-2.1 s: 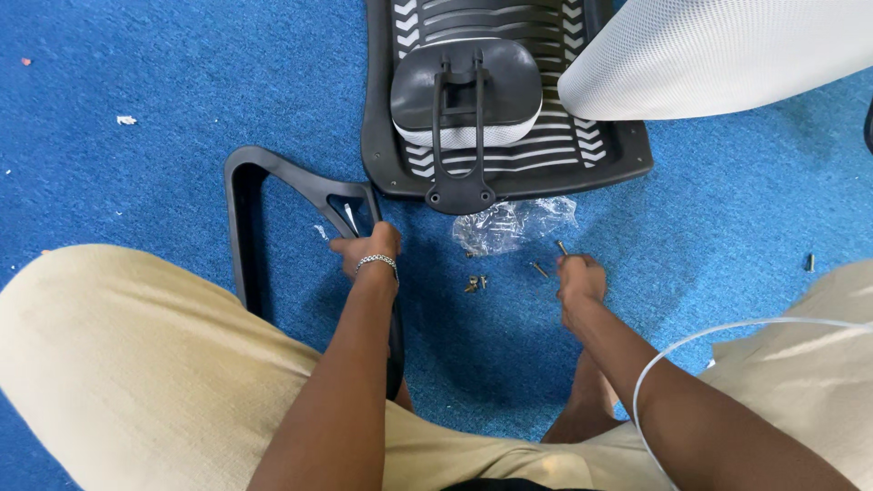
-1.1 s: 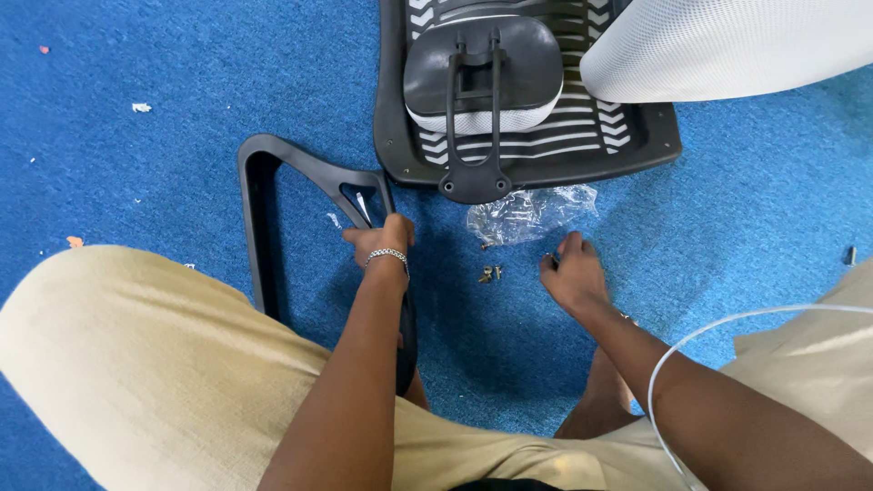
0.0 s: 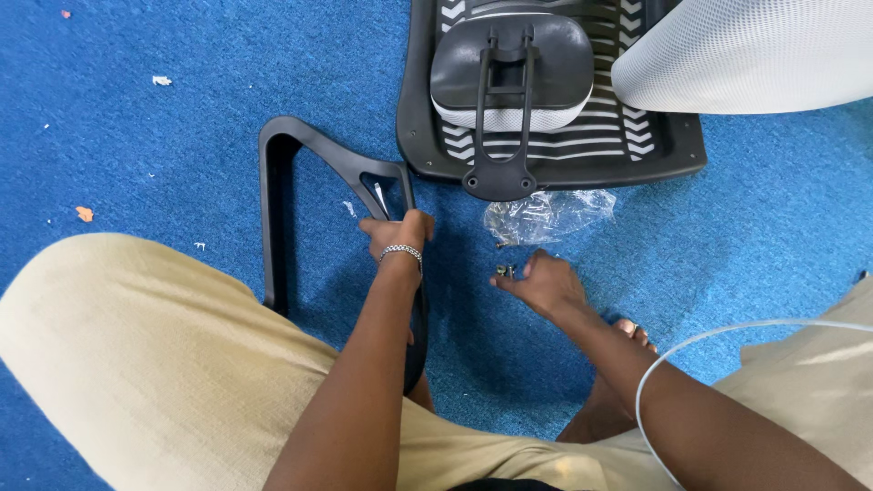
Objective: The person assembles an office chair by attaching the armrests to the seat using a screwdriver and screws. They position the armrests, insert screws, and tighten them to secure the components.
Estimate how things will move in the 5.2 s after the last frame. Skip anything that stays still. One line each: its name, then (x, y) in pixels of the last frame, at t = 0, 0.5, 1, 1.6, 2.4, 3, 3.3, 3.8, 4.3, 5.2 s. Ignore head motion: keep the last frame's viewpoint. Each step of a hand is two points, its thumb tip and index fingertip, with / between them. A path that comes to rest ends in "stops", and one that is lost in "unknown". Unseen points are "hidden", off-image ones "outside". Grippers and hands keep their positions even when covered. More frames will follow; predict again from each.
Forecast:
black plastic armrest: (355, 222) (355, 224) (354, 224) (356, 223) (360, 225) (366, 230) (357, 228) (356, 227) (353, 227) (337, 222)
black-handled screwdriver: (383, 205) (384, 206) (384, 205) (386, 205) (394, 210) (402, 215) (394, 213) (391, 213) (386, 215) (359, 205)
bunch of metal screws: (506, 271) (502, 270) (500, 258) (529, 251) (510, 226) (508, 216) hidden hidden hidden (560, 240)
left hand: (431, 227)/(376, 227) (431, 231)/(377, 228) (433, 230)/(380, 228) (433, 230)/(383, 229) (438, 238)/(385, 233) (443, 246)/(390, 237) (436, 243)/(384, 236) (433, 243)/(381, 236) (432, 240)/(377, 237) (402, 212)/(349, 212)
right hand: (497, 279)/(530, 278) (496, 278)/(512, 276) (501, 248)/(490, 242) (515, 255)/(522, 248) (485, 231)/(487, 229) (480, 218)/(487, 219) (498, 226)/(504, 227) (499, 230)/(502, 230) (504, 260)/(516, 255) (563, 243)/(562, 236)

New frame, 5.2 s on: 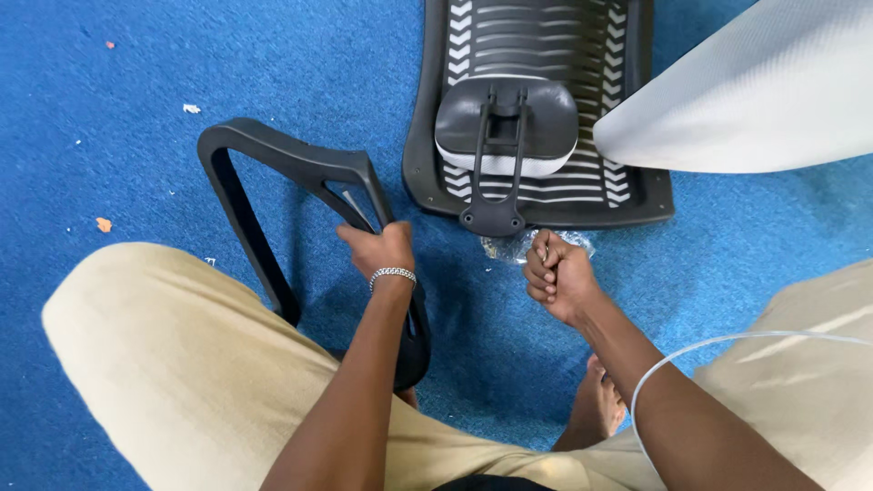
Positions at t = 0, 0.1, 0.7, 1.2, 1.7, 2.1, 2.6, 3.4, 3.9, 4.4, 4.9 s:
black plastic armrest: (341, 232) (339, 225) (360, 170) (382, 202) (411, 218) (434, 192) (467, 187) (575, 97) (697, 63) (715, 67) (676, 23)
black-handled screwdriver: (363, 217) (365, 205) hidden hidden hidden hidden hidden hidden hidden hidden outside
bunch of metal screws: (544, 256) (557, 262) (652, 234) (679, 249) (637, 271) (656, 254) (720, 259) (815, 254) outside outside outside
left hand: (402, 225)/(353, 222) (401, 217)/(358, 208) (439, 190)/(404, 151) (462, 240)/(433, 197) (474, 239)/(454, 198) (495, 219)/(477, 176) (537, 187)/(529, 168) (665, 124)/(656, 103) (829, 85)/(765, 52) (836, 68)/(761, 31) outside
right hand: (546, 259)/(545, 252) (557, 260)/(556, 255) (687, 202)/(628, 150) (726, 196)/(647, 172) (671, 205)/(592, 189) (700, 185)/(608, 167) (765, 189)/(688, 161) outside/(801, 152) outside outside outside

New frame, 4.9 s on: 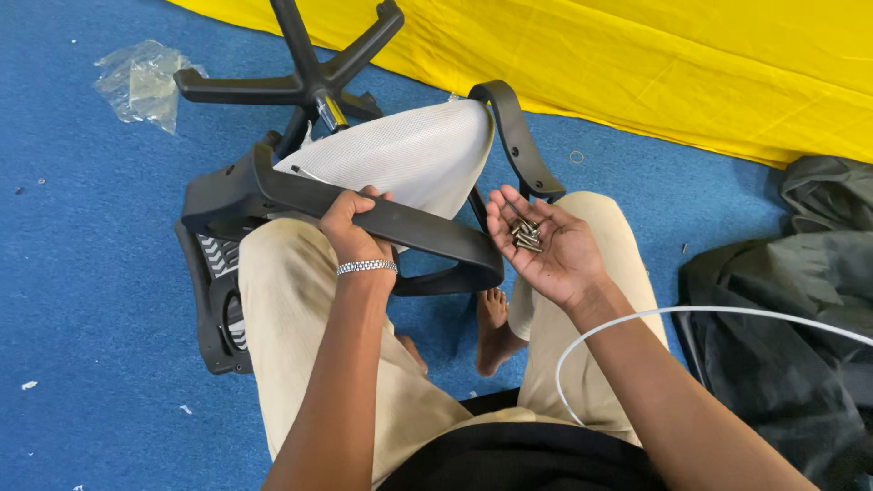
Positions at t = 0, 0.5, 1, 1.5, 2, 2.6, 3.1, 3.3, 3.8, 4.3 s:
black plastic armrest: (341, 218) (351, 222) (374, 249) (330, 199) (265, 185) (203, 153) (276, 234) (289, 238) (245, 267) (224, 259)
black-handled screwdriver: (321, 181) (359, 197) (397, 213) (486, 215) (525, 187) (539, 194) (546, 201) (548, 202) (511, 217) (495, 215)
bunch of metal screws: (525, 236) (517, 228) hidden hidden hidden (534, 244) (540, 247) (532, 251) (513, 261) hidden
left hand: (364, 201)/(365, 195) (375, 198)/(370, 193) (385, 229)/(405, 215) (422, 238)/(386, 206) (343, 173)/(322, 153) (292, 114)/(277, 121) (295, 217)/(308, 217) (310, 255)/(321, 247) (305, 281)/(299, 278) (296, 256)/(280, 262)
right hand: (537, 200)/(504, 192) (502, 190)/(491, 211) (431, 230)/(459, 254) (479, 215)/(498, 244) (531, 164)/(542, 213) (542, 176)/(551, 218) (547, 185)/(550, 217) (549, 185)/(550, 215) (509, 198)/(511, 230) (492, 201)/(493, 229)

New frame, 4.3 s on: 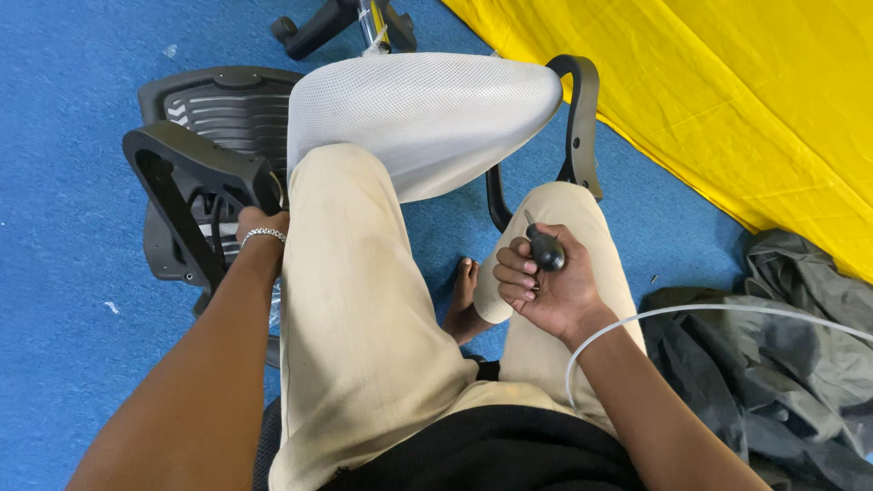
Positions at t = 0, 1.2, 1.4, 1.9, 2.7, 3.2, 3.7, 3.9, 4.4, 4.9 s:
black plastic armrest: (211, 205) (231, 193) (376, 389) stops
black-handled screwdriver: (540, 240) (531, 235) (528, 231) (523, 229) (531, 201) (562, 203) (720, 287) (683, 122) (585, 109) (608, 129)
white mesh chair seat with wheeled base: (420, 116) (420, 116) (420, 116) (437, 113) (460, 115) (470, 130) (614, 210) (734, 336) (652, 292) (632, 284)
left hand: (289, 218)/(268, 220) (275, 174)/(285, 174) (302, 146)/(286, 126) (423, 136)/(408, 52) (437, 140)/(417, 88) (449, 130)/(439, 95) (491, 206)/(489, 202) (551, 318)/(540, 265) (596, 368)/(572, 315) (605, 43)/(596, 66)
right hand: (540, 223)/(536, 254) (526, 228)/(531, 253) (524, 236)/(524, 249) (515, 212)/(533, 244) (524, 182)/(522, 206) (547, 191)/(540, 210) (699, 261)/(689, 285) (663, 93)/(633, 114) (568, 109)/(574, 126) (591, 131)/(592, 149)

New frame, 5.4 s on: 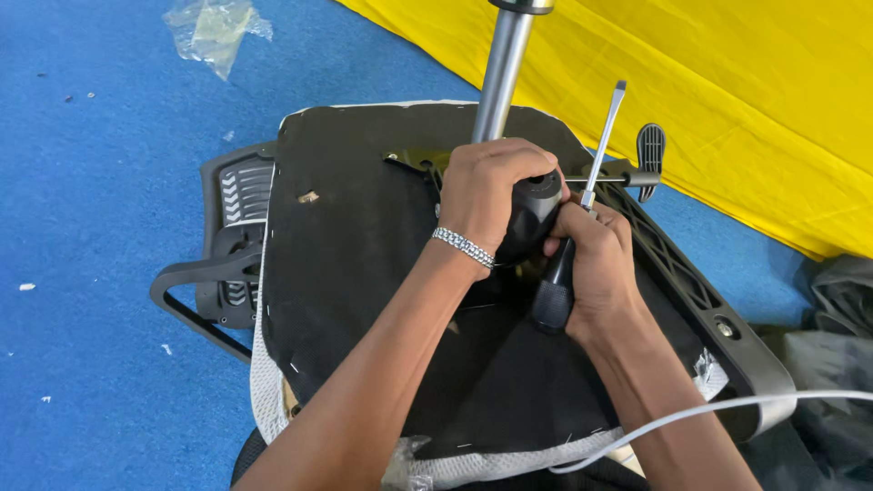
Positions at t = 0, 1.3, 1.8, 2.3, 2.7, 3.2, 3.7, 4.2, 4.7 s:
black-handled screwdriver: (580, 218) (617, 179) (635, 185) (638, 193) (624, 257) (642, 272) (616, 237) (394, 143) (452, 160)
bunch of metal screws: hidden hidden hidden hidden hidden (592, 282) (613, 279) (634, 276) (581, 266)
white mesh chair seat with wheeled base: (471, 280) (493, 250) (486, 256) (502, 263) (494, 257) (501, 246) (515, 236) stops
left hand: (539, 159)/(551, 179) (590, 160)/(605, 178) (612, 151)/(600, 172) (605, 177)/(622, 186) (579, 156)/(588, 162) (506, 162)/(520, 167) (585, 280)/(568, 255) (465, 208)/(479, 197) (473, 217)/(486, 216)
right hand: (560, 218)/(556, 226) (613, 163)/(584, 169) (627, 165)/(597, 156) (628, 174)/(596, 170) (630, 226)/(617, 248) (656, 243)/(588, 248) (614, 222)/(565, 264) (652, 219)/(630, 248) (541, 235)/(566, 256)

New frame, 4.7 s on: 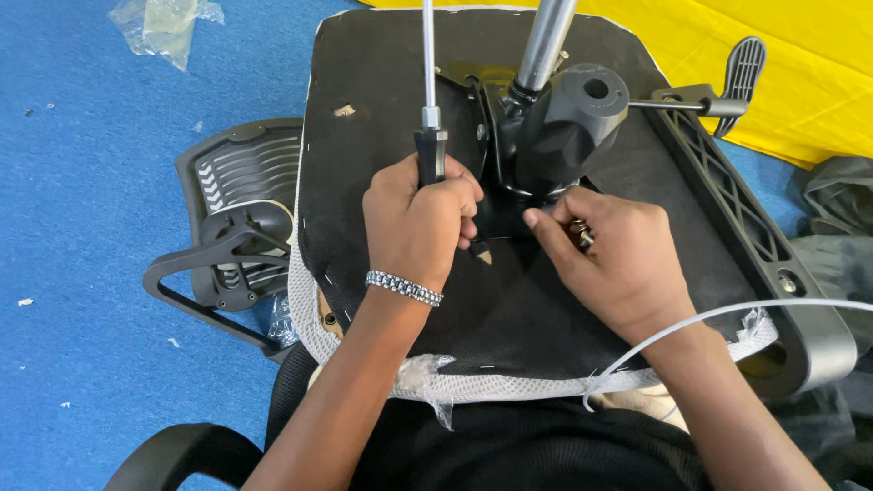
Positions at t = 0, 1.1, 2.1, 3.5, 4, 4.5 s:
black-handled screwdriver: (431, 136) (444, 138) (471, 142) (520, 162) (517, 159) (437, 135)
bunch of metal screws: (582, 235) (529, 222) (518, 209) (531, 220) (536, 216) (499, 213)
left hand: (460, 195)/(475, 193) (468, 190)/(480, 195) (483, 196)/(486, 185) (511, 225)/(522, 213) (510, 218)/(521, 196) (466, 167)/(501, 149)
right hand: (536, 207)/(566, 226) (543, 251)/(539, 188) (547, 234)/(551, 205) (553, 233)/(567, 221) (561, 237)/(577, 213) (568, 220)/(562, 202)

